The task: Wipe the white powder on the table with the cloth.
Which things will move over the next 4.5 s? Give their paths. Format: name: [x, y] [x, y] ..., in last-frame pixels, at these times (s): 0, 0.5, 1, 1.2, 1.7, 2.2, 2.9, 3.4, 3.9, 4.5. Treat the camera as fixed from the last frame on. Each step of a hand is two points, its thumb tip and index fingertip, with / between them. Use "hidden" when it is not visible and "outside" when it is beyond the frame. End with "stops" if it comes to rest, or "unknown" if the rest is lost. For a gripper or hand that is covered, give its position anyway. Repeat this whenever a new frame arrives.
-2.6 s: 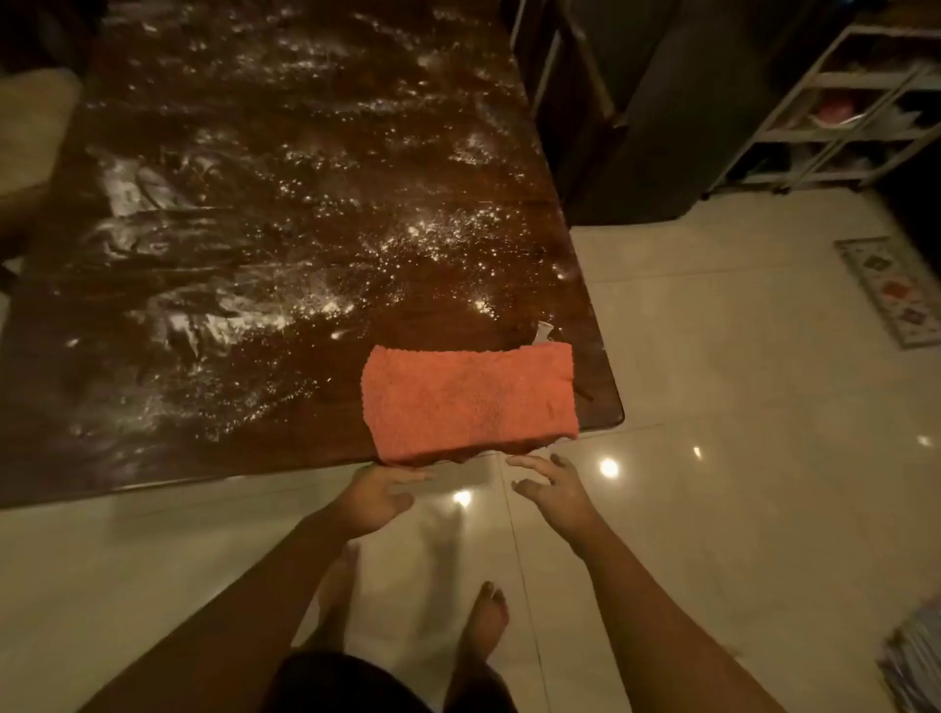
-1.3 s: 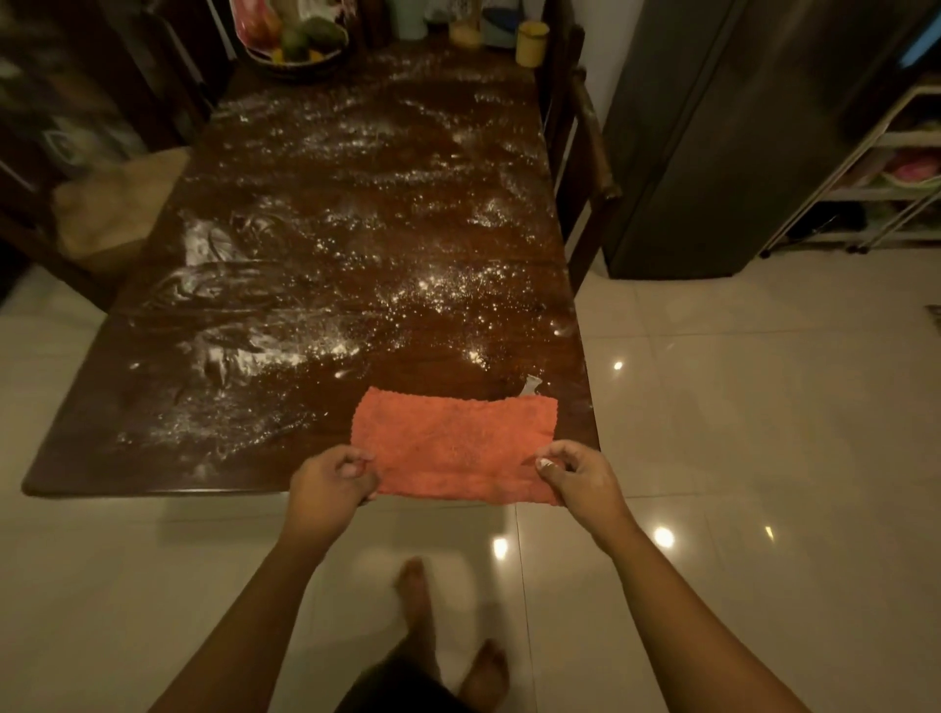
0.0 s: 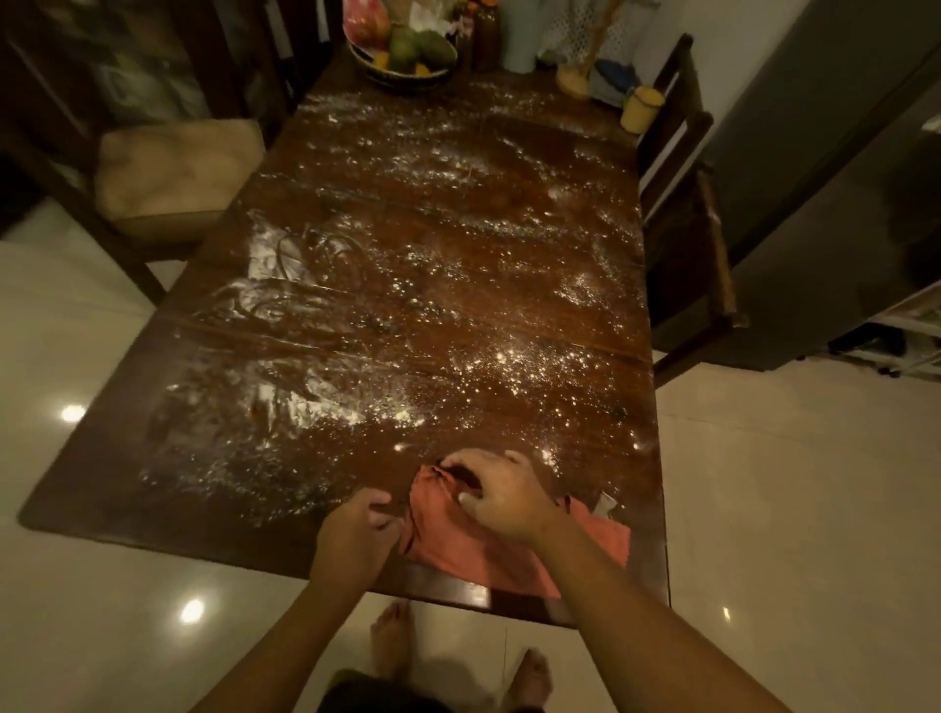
orange cleaning cloth: [507, 541] [504, 546] [571, 543] [570, 540] [564, 543] [574, 544] [580, 507] [592, 520] [593, 490] [586, 487]
left hand: [399, 524]/[389, 501] [438, 541]/[437, 547] [587, 570]/[595, 553] [612, 592]/[621, 570] [549, 577]/[529, 554] [514, 530]/[514, 499] [515, 530]/[513, 484] [512, 536]/[520, 466] [516, 525]/[492, 432] [506, 526]/[490, 433]
right hand: [459, 496]/[443, 461] [456, 506]/[440, 504] [578, 508]/[574, 509] [629, 531]/[622, 535] [577, 576]/[552, 520] [557, 573]/[530, 517] [560, 528]/[553, 482] [569, 535]/[559, 492] [571, 493]/[565, 455] [566, 504]/[558, 461]

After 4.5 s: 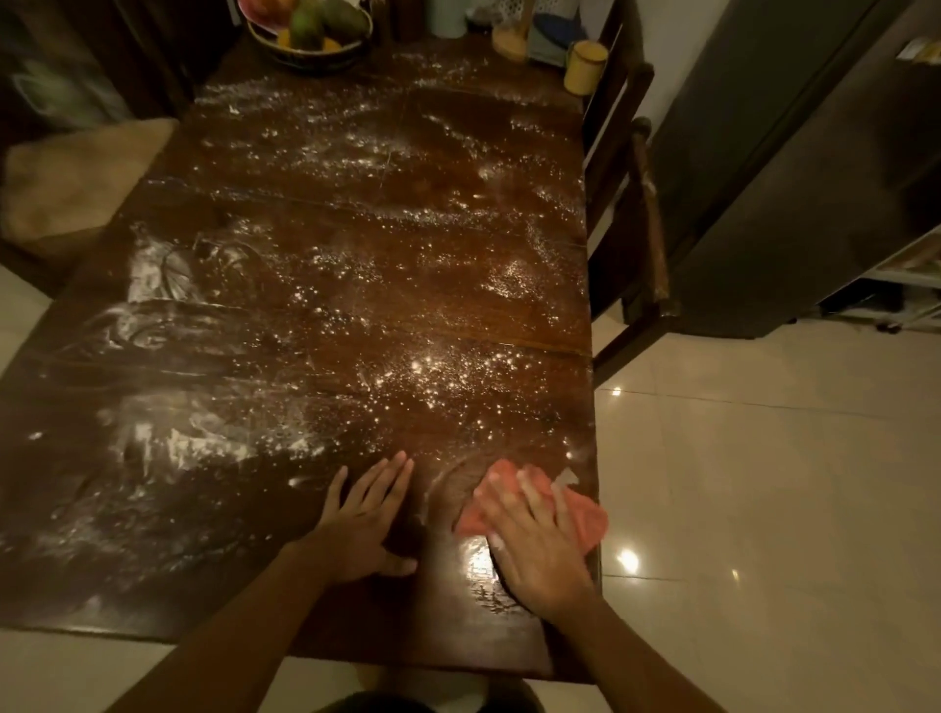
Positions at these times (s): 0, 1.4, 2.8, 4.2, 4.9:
orange cleaning cloth: [529, 507] [553, 398] [521, 436] [390, 495] [479, 456]
left hand: [422, 567]/[407, 460] [418, 570]/[418, 446] [422, 563]/[406, 442] [235, 622]/[233, 565] [355, 594]/[358, 531]
right hand: [495, 534]/[487, 485] [545, 418]/[523, 390] [489, 447]/[473, 413] [383, 518]/[353, 490] [457, 467]/[450, 433]

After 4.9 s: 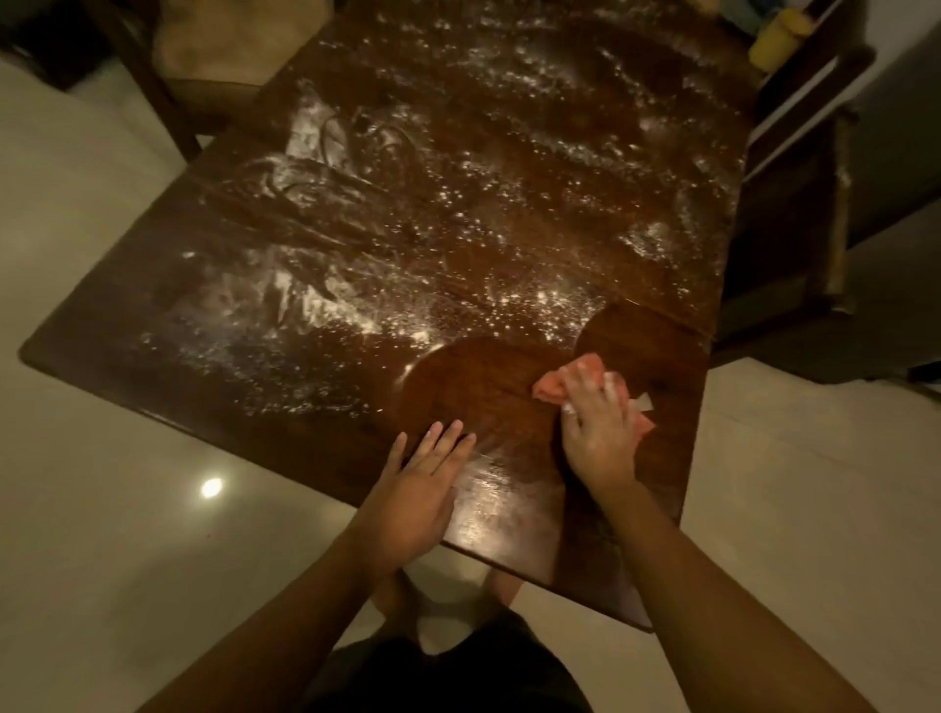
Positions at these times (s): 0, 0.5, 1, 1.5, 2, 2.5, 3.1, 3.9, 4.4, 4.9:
orange cleaning cloth: [593, 398] [646, 445] [609, 393] [512, 398] [392, 423] [308, 414] [252, 391] [209, 314] [211, 287] [194, 267]
left hand: [456, 481]/[472, 427] [528, 482]/[503, 434] [485, 478]/[470, 431] [390, 459]/[358, 406] [233, 449]/[213, 395] [152, 420]/[151, 365] [120, 414]/[130, 356] [90, 348]/[106, 303] [80, 367]/[101, 314] [42, 329]/[82, 303]
right hand: [570, 402]/[566, 370] [613, 453]/[605, 411] [581, 401]/[565, 368] [491, 419]/[474, 376] [368, 438]/[351, 396] [290, 441]/[257, 404] [274, 399]/[224, 411] [192, 343]/[142, 307] [169, 304]/[173, 265] [144, 254]/[173, 225]

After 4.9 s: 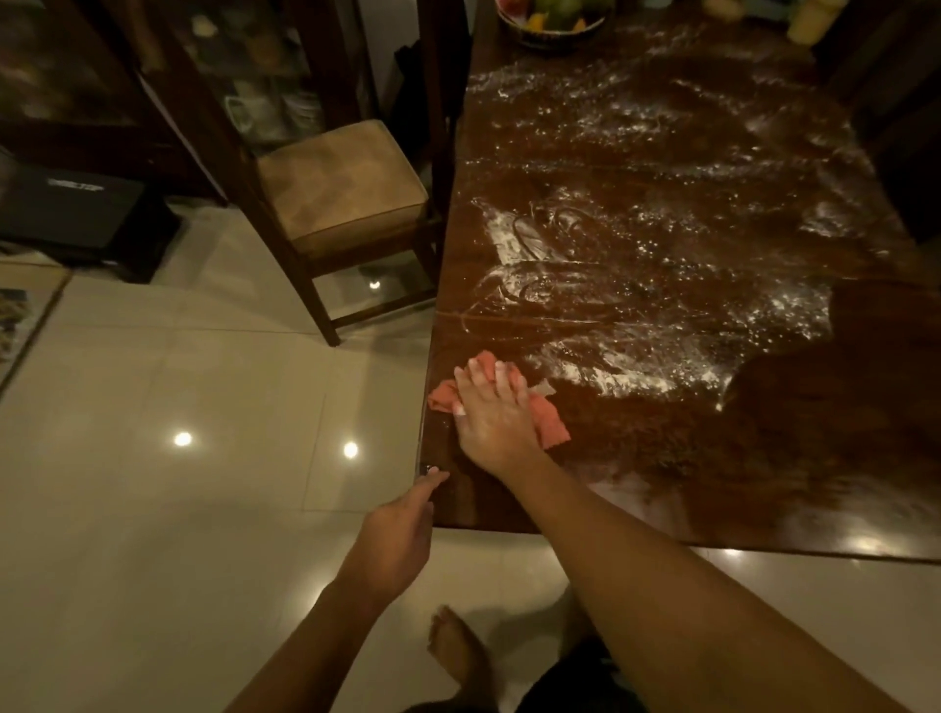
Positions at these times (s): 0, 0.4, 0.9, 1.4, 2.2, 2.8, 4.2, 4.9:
orange cleaning cloth: [498, 400] [525, 454] [487, 494] [494, 382] [717, 440] [739, 386] [573, 331] [532, 304]
left hand: [430, 504]/[445, 467] [387, 516]/[406, 494] [387, 453]/[398, 419] [425, 478]/[432, 434] [578, 462]/[581, 415] [613, 474]/[617, 412] [528, 418]/[502, 357] [521, 424]/[503, 362]
right hand: [461, 405]/[458, 371] [509, 477]/[479, 451] [479, 522]/[450, 516] [465, 396]/[443, 382] [687, 460]/[666, 427] [722, 402]/[711, 364] [574, 337]/[551, 327] [509, 302]/[488, 290]

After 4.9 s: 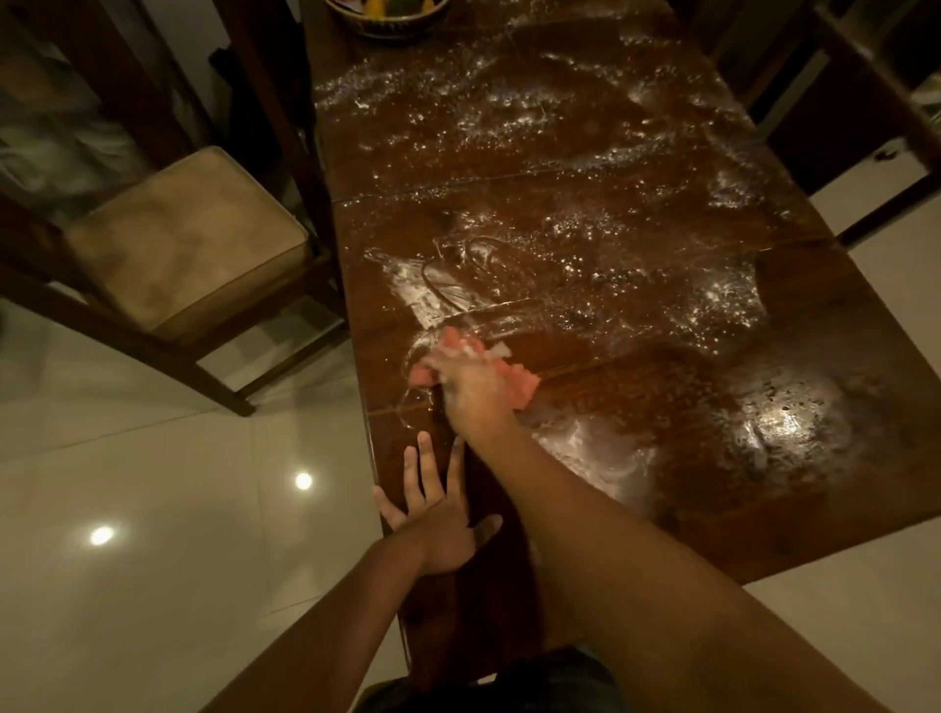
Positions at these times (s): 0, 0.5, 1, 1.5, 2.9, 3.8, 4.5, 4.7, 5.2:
orange cleaning cloth: [472, 369] [494, 393] [493, 433] [430, 469] [573, 415] [560, 547] [509, 537] [630, 496] [680, 385]
left hand: [501, 519]/[458, 446] [502, 522]/[456, 440] [468, 517]/[422, 430] [423, 556]/[371, 512] [606, 411]/[571, 374] [592, 560]/[573, 507] [541, 515]/[497, 484] [674, 494]/[642, 452] [717, 365]/[671, 345]
right hand: [446, 375]/[416, 366] [486, 416]/[460, 420] [488, 448]/[453, 461] [428, 494]/[389, 514] [716, 433]/[687, 411] [720, 436]/[695, 408] [708, 444]/[682, 416] [714, 445]/[681, 427] [851, 346]/[825, 313]

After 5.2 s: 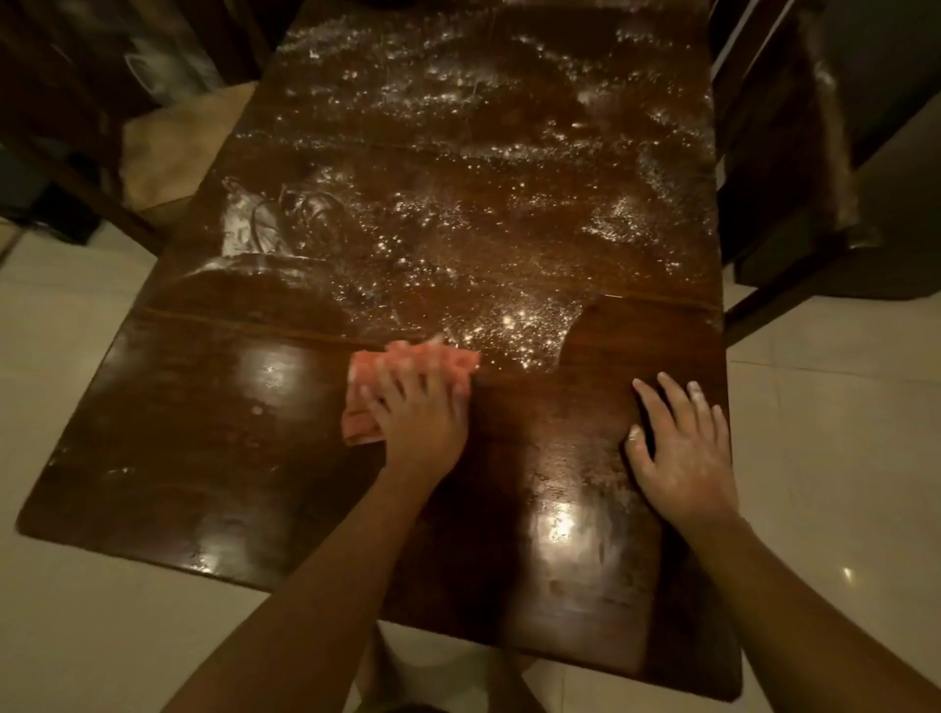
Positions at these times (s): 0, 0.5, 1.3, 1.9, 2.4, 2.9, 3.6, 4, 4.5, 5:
orange cleaning cloth: [407, 388] [514, 323] [566, 334] [647, 276] [691, 250] [694, 285] [555, 262] [491, 427] [618, 465] [649, 286]
left hand: [457, 385]/[431, 349] [550, 334]/[544, 292] [567, 360]/[598, 332] [647, 294]/[685, 277] [687, 270]/[726, 266] [689, 307]/[734, 305] [546, 281]/[582, 270] [485, 455]/[531, 431] [644, 488]/[657, 430] [656, 301]/[677, 247]
right hand: [639, 432]/[646, 388] [643, 431]/[649, 387] [648, 429]/[647, 388] [666, 415]/[687, 376] [667, 414]/[688, 374] [668, 416]/[688, 375] [669, 418]/[689, 378] [651, 415]/[686, 374] [748, 399]/[702, 352] [858, 248]/[803, 225]

